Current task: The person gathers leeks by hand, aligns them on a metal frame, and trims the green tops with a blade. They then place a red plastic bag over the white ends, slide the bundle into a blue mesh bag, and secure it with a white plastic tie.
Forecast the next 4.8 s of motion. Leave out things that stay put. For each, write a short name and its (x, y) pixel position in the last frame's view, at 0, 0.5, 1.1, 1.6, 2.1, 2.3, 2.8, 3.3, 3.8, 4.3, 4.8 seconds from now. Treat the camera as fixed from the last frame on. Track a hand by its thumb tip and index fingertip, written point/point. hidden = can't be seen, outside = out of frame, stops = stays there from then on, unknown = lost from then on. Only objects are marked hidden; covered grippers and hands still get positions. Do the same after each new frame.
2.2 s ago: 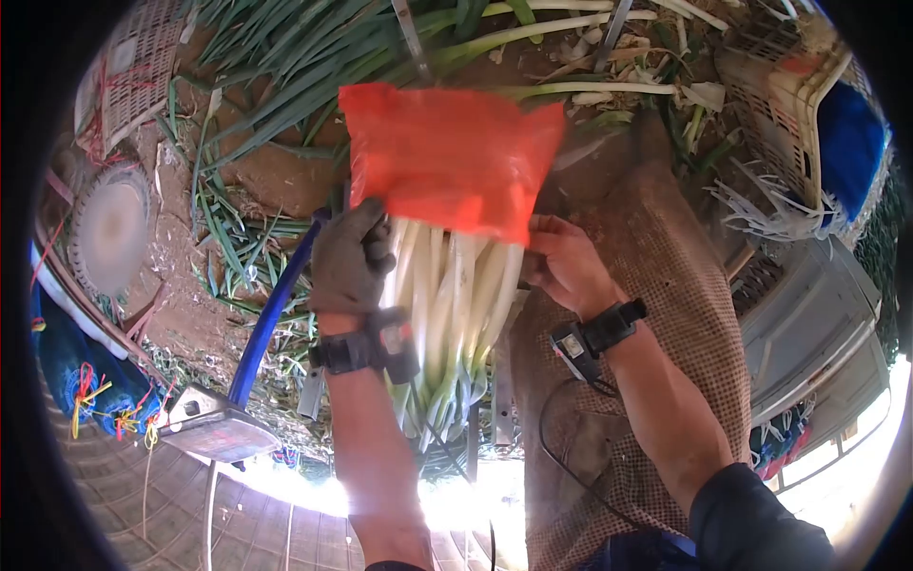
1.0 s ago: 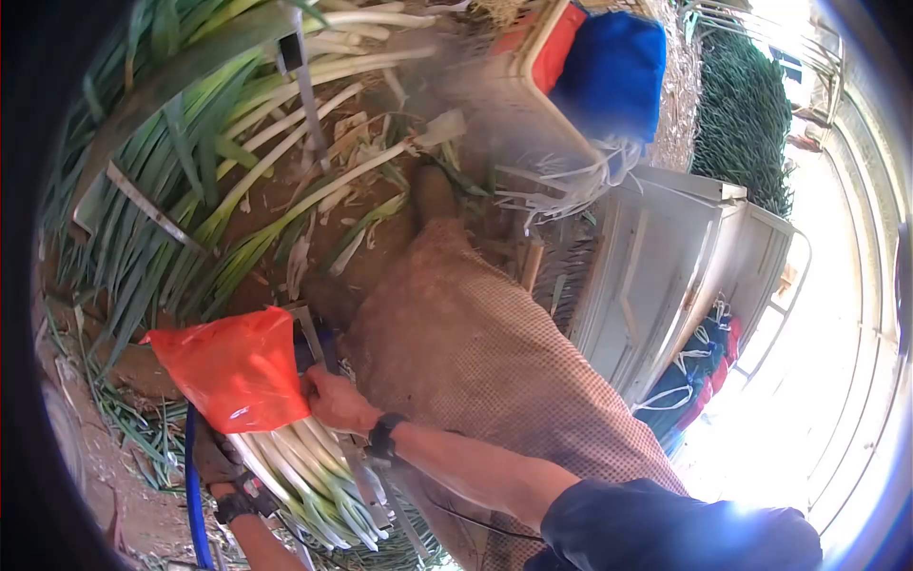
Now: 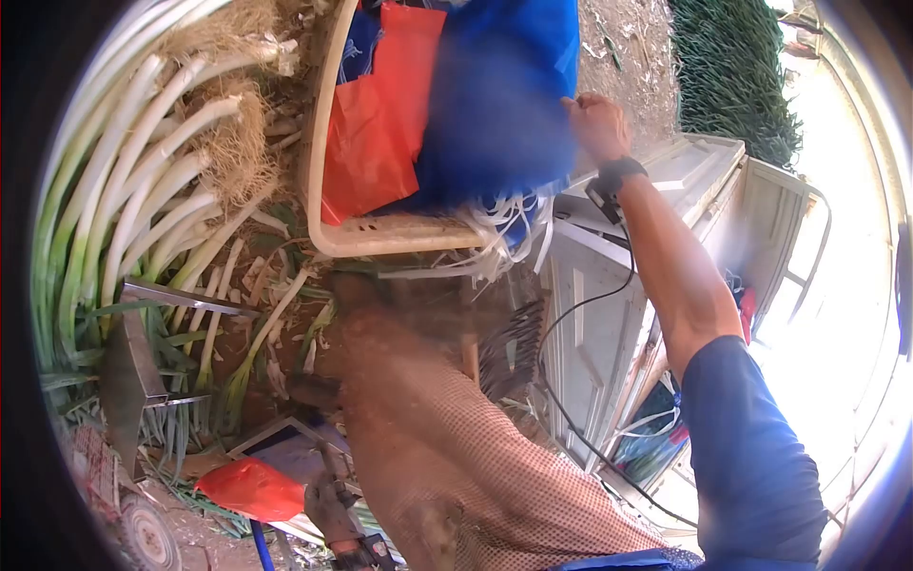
blue mesh bag with white drawstring: (506, 107) (387, 271) (365, 379) (296, 484) (318, 482) (322, 501) (379, 527) (336, 531) (327, 500) (317, 474) (210, 475)
left hand: (323, 473)/(329, 477) (371, 398)/(371, 372) (364, 448)/(356, 423) (331, 527)/(337, 504) (337, 540)/(335, 519) (316, 548)/(308, 519) (355, 561)/(332, 521) (330, 548)/(317, 534) (369, 522)/(361, 509) (357, 479)/(361, 472) (288, 455)/(286, 449)
right hand: (565, 99)/(572, 113) (415, 457)/(410, 449) (400, 340)/(402, 334) (359, 556)/(349, 541) (359, 550)/(365, 550) outside (417, 516)/(396, 502) (375, 513)/(326, 506) (304, 493)/(305, 472) (288, 500)/(287, 489) (207, 483)/(205, 477)

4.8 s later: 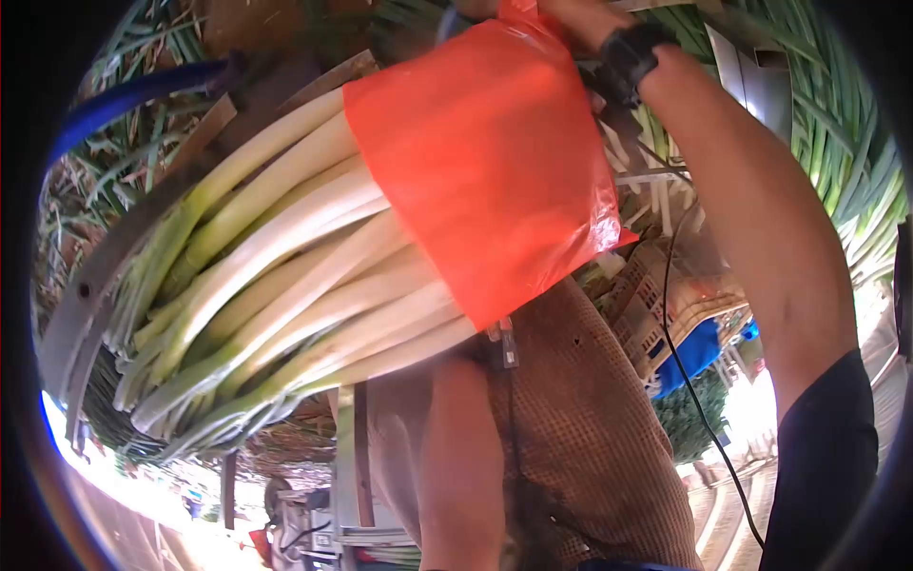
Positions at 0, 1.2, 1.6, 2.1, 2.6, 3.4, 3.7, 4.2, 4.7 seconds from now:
red plastic bag: (488, 164) (488, 164) (488, 164) (488, 164) (488, 164) (486, 67) (493, 118) (663, 140) (535, 250)
bundle of trimmed leeks: (300, 271) (300, 271) (300, 271) (300, 271) (300, 271) (314, 314) (287, 366) (294, 379) (436, 442)
blue mesh bag with white drawstring: (454, 21) (331, 372) (261, 308) (217, 363) (206, 400) (198, 383) (177, 475) hidden (578, 370)
left hand: (473, 241)/(492, 241) (373, 404)/(380, 402) (324, 429)/(334, 370) (235, 404)/(250, 392) (157, 436)/(149, 397) (292, 380)/(292, 372) (284, 413)/(285, 401) (307, 468)/(304, 447) (371, 515)/(369, 493)
right hand: (487, 18)/(502, 25) (212, 359)/(228, 358) (273, 427)/(268, 411) (265, 491)/(233, 451) (178, 299)/(206, 328) (143, 364)/(179, 405) (122, 485)/(168, 500) unknown

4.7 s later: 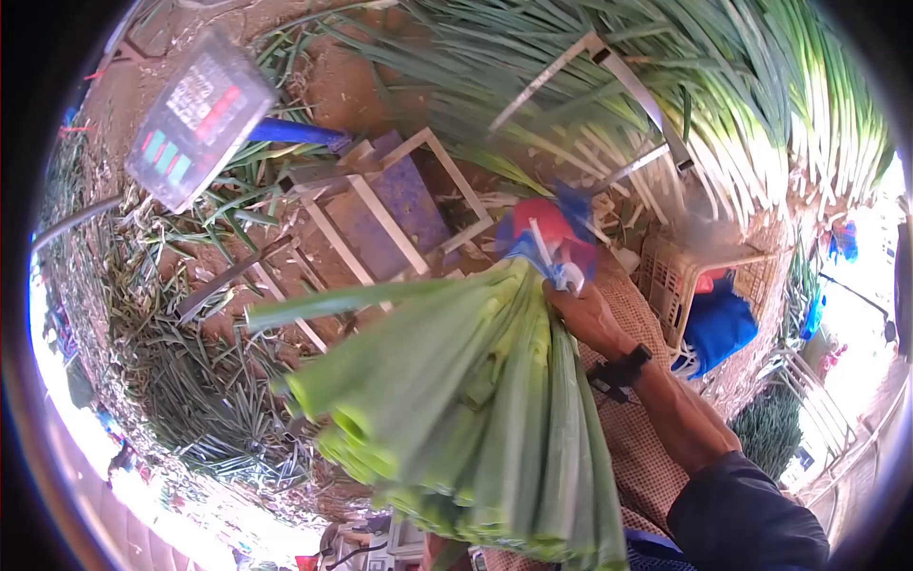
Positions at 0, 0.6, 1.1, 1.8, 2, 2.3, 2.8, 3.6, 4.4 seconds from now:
red plastic bag: (539, 228) (532, 244) (539, 244) (538, 245) (538, 243) (538, 244) (554, 243) hidden (621, 292)
bundle of trimmed leeks: (485, 385) (578, 375) (568, 370) (566, 371) (563, 372) (560, 373) (580, 377) (664, 429) (600, 450)
blue mesh bag with white drawstring: (542, 246) (548, 263) (553, 265) (550, 266) (548, 269) (546, 270) (566, 293) (667, 369) (582, 382)
left hand: (420, 419)/(423, 407) (458, 402)/(462, 396) (538, 285)/(531, 281) (526, 291)/(525, 296) (522, 297)/(524, 305) (524, 305)/(526, 308) (530, 357)/(525, 354) (555, 453)/(547, 444) (545, 456)/(540, 448)
right hand: (545, 285)/(551, 305) (581, 310)/(581, 310) (584, 296)/(585, 295) (586, 299)/(590, 290) (578, 304)/(585, 293) (573, 295)/(581, 283) (622, 339)/(621, 320) (736, 406)/(730, 392) (611, 368)/(621, 339)

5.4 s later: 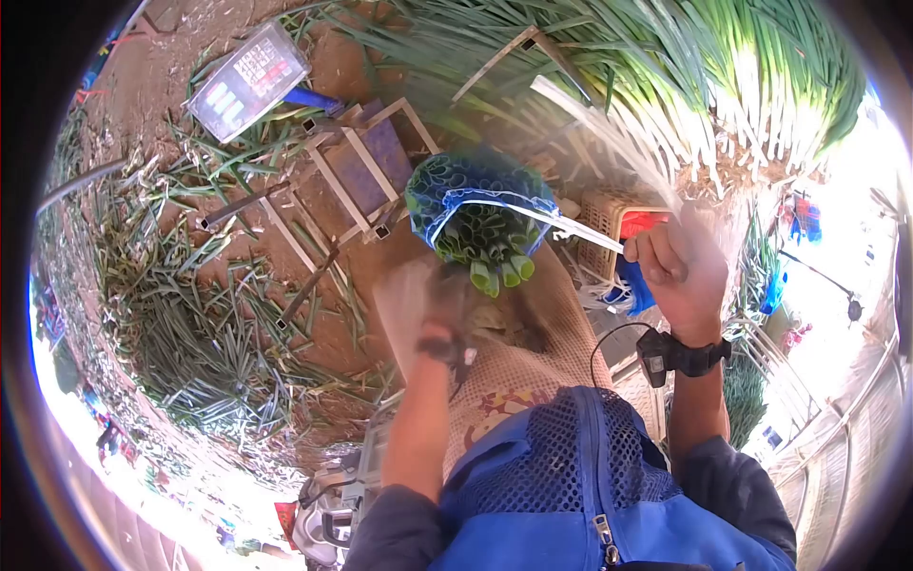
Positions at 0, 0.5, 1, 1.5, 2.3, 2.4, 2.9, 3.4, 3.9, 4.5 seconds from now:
bundle of trimmed leeks: (485, 236) (500, 212) (517, 206) (526, 215) (526, 198) (544, 208) (681, 284) (678, 360) (726, 445) (763, 316)
blue mesh bag with white drawstring: (478, 193) (487, 177) (502, 169) (505, 172) (513, 159) (530, 165) (683, 249) (686, 340) (729, 442) (765, 312)
left hand: (456, 270)/(455, 263) (489, 252)/(486, 237) (484, 225)/(475, 230) (463, 247)/(454, 251) (503, 218)/(507, 231) (522, 227)/(518, 236) (536, 299)/(526, 313) (538, 329)/(525, 325) (751, 394)/(726, 407) (725, 326)/(721, 343)
right hand: (692, 204)/(692, 259) (713, 163)/(722, 205) (717, 174)/(734, 227) (742, 212)/(747, 267) (731, 246)/(742, 293) (739, 253)/(748, 299) (869, 321)/(851, 364) unknown

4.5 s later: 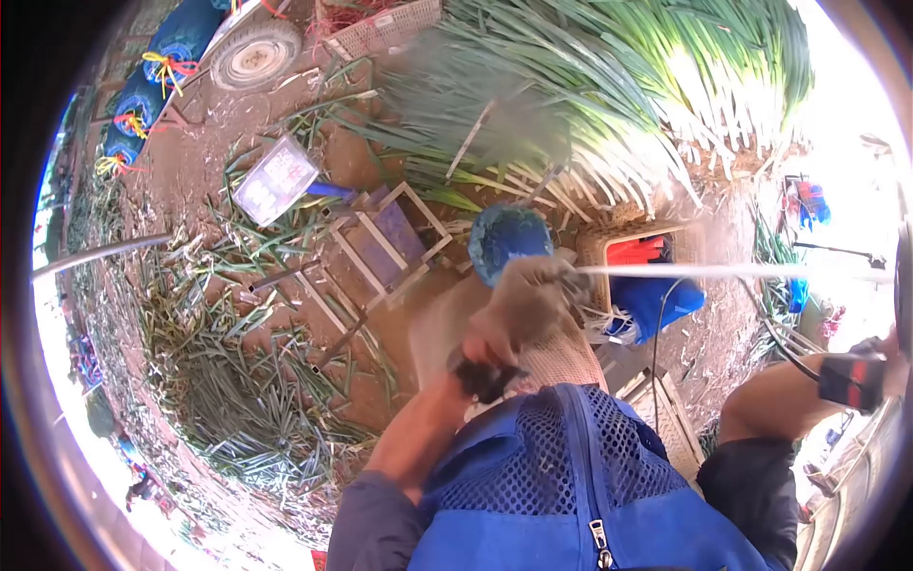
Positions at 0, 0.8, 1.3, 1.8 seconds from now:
bundle of trimmed leeks: (511, 246) (545, 244) (592, 229) (578, 230)
blue mesh bag with white drawstring: (511, 243) (544, 248) (592, 229) (578, 230)
left hand: (580, 284)/(585, 299) (602, 336)/(596, 334) (618, 327)/(610, 320) (509, 261)/(493, 243)

